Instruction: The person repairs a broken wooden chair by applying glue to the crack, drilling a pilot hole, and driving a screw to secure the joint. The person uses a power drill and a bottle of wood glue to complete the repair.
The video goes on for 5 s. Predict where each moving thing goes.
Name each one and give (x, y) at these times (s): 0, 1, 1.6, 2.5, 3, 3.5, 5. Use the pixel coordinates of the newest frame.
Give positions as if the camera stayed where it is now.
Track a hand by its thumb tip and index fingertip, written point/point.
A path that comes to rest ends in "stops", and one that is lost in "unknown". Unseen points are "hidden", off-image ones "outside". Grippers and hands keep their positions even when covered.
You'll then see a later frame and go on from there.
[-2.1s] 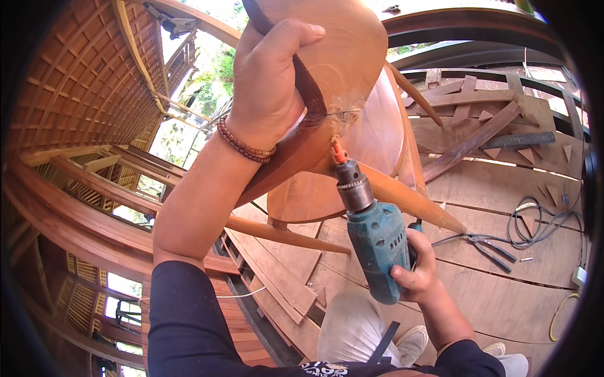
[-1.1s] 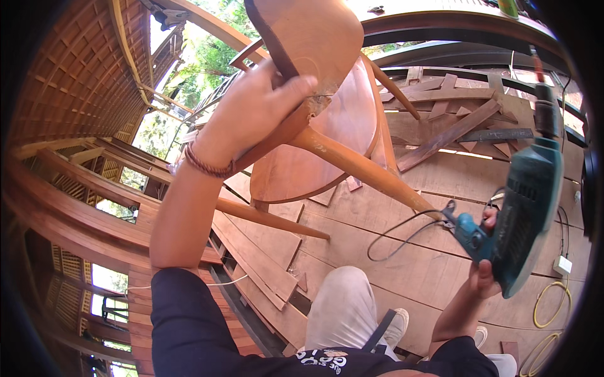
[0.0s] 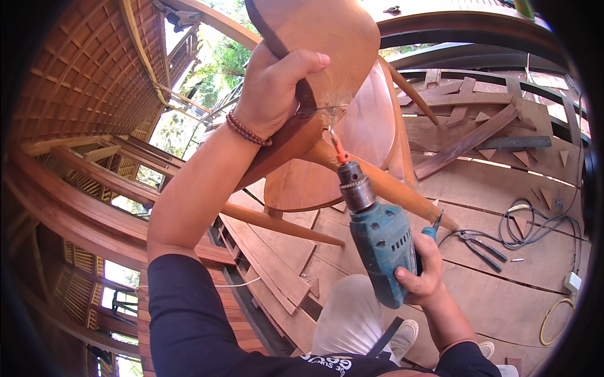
teal power drill: (380, 240) (362, 219) (363, 217) (357, 218) (356, 216) (355, 216) (350, 198)
wooden armchair: (326, 139) (319, 135) (317, 129) (314, 129) (314, 129) (314, 129) (308, 117)
left hand: (321, 52)/(327, 36) (309, 49)/(318, 35) (304, 54)/(313, 40) (304, 55)/(313, 38) (303, 55)/(312, 35) (303, 55)/(312, 34) (297, 53)/(305, 33)
right hand: (388, 275)/(393, 270) (371, 250)/(360, 253) (373, 246)/(360, 248) (367, 247)/(356, 249) (365, 248)/(355, 249) (365, 245)/(355, 247) (360, 229)/(350, 225)

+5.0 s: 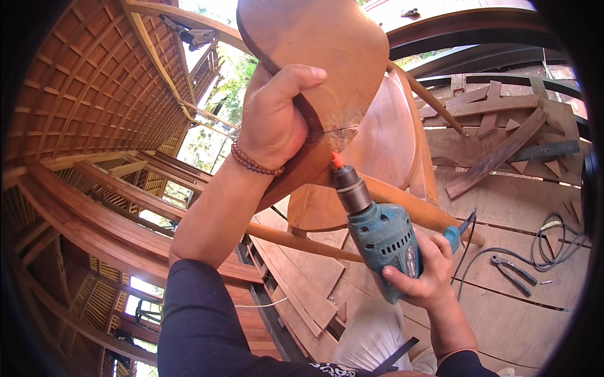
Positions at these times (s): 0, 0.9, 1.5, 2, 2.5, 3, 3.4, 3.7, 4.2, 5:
teal power drill: (381, 238) (407, 229) (388, 240) (391, 231) (384, 237) (386, 237) (386, 237) (385, 235) (385, 231) (384, 227)
wooden armchair: (332, 153) (331, 171) (326, 163) (327, 153) (331, 149) (330, 147) (330, 149) (330, 147) (328, 142) (328, 141)
left hand: (314, 73)/(321, 46) (339, 55)/(342, 27) (324, 71)/(329, 49) (306, 27)/(308, 1) (302, 53)/(315, 36) (303, 53)/(317, 32) (302, 52)/(316, 31) (302, 52)/(315, 31) (309, 54)/(312, 28) (308, 53)/(312, 29)
right hand: (392, 269)/(381, 270) (402, 261)/(402, 255) (391, 270)/(386, 264) (393, 267)/(389, 258) (389, 268)/(389, 262) (395, 266)/(387, 264) (394, 265)/(386, 264) (392, 266)/(386, 262) (391, 263)/(388, 257) (388, 261)/(386, 252)

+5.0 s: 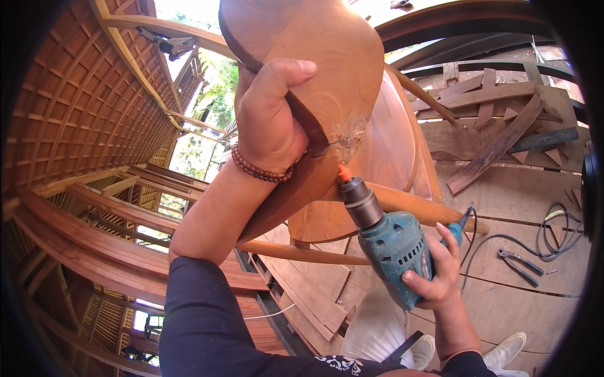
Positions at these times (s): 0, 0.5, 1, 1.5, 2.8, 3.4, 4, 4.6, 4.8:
teal power drill: (394, 245) (395, 245) (424, 263) (478, 250) (398, 245) (397, 251) (397, 241) stops
wooden armchair: (332, 168) (335, 171) (352, 177) (352, 179) (338, 179) (334, 176) (330, 174) stops
left hand: (301, 63)/(303, 32) (299, 59)/(306, 30) (287, 50)/(298, 27) (283, 42)/(296, 29) (332, 191)/(310, 158) (327, 190)/(308, 162) (325, 193)/(308, 162) (328, 192)/(308, 162) (329, 190)/(307, 164)
right hand: (399, 278)/(398, 273) (402, 275)/(401, 273) (426, 287)/(429, 290) (455, 290)/(496, 265) (399, 278)/(405, 274) (401, 278)/(402, 278) (410, 269)/(399, 271) stops

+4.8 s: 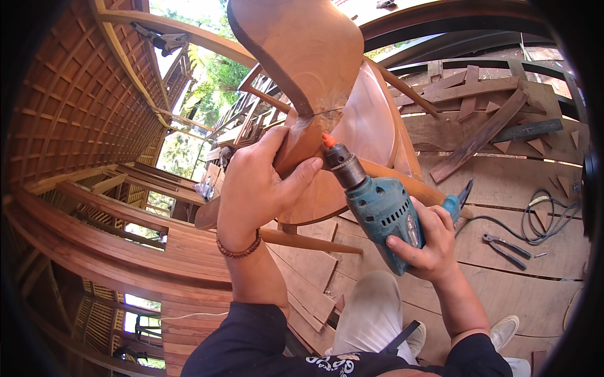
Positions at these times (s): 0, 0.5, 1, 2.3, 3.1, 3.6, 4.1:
teal power drill: (382, 212) (391, 218) (380, 212) (530, 203) (495, 262) (499, 262) (502, 263)
wooden armchair: (313, 146) (320, 147) (318, 147) (325, 137) (328, 141) (320, 141) (316, 155)
left hand: (314, 161)/(295, 141) (319, 162)/(293, 144) (322, 162)/(293, 142) (302, 152)/(289, 136) (233, 156)/(224, 141) (223, 161)/(213, 146) (233, 160)/(217, 143)
right hand: (397, 240)/(385, 239) (395, 247)/(395, 245) (389, 241)/(383, 240) (523, 261)/(545, 192) (505, 274)/(501, 260) (524, 268)/(526, 270) (553, 189)/(555, 182)

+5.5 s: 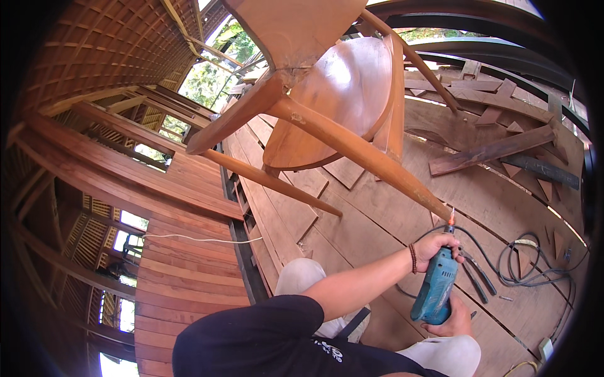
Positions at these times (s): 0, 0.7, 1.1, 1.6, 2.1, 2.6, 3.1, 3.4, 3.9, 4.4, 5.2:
teal power drill: (437, 281) (422, 301) (424, 301) (429, 308) (444, 303) (453, 290) stops
wooden armchair: (316, 108) (316, 108) (316, 108) (316, 108) (316, 108) (316, 108) (316, 108) (336, 85) (293, 64) (258, 88) (279, 97)
left hand: (458, 241)/(455, 249) (440, 266)/(434, 271) (442, 267)/(436, 274) (440, 245)/(437, 252) (433, 254)/(431, 255) (357, 222)/(364, 212) (239, 95)/(244, 80) (268, 94)/(280, 80) (249, 91)/(253, 64) (442, 186)/(474, 119) (303, 27)/(300, 30)
right hand: (423, 327)/(442, 293) (421, 335)/(435, 321) (422, 334)/(435, 322) (429, 340)/(442, 324) (443, 337)/(456, 321) (560, 243)/(574, 220) unknown

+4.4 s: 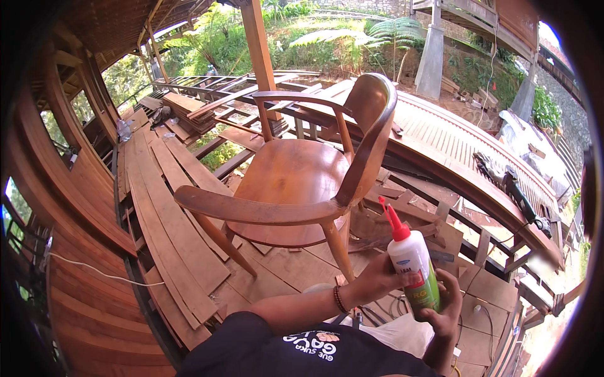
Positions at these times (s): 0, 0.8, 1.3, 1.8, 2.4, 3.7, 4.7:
wooden armchair: (297, 188) (311, 204) (305, 204) (299, 203) (297, 212) (294, 211) (294, 203)
green and white wood glue bottle: (415, 270) (455, 261) (432, 226) (413, 203) (390, 203) (363, 215) (342, 192)
left hand: (416, 276)/(419, 253) (370, 186)/(349, 168) (372, 180)/(361, 168) (379, 180)/(362, 167) (383, 182)/(364, 171) (383, 177)/(363, 167) (381, 164)/(361, 156)
right hand: (425, 319)/(442, 271) (477, 294)/(505, 238) (468, 260)/(491, 195) (436, 225)/(481, 173) (405, 230)/(449, 158) (391, 270)/(432, 177) (397, 304)/(402, 158)

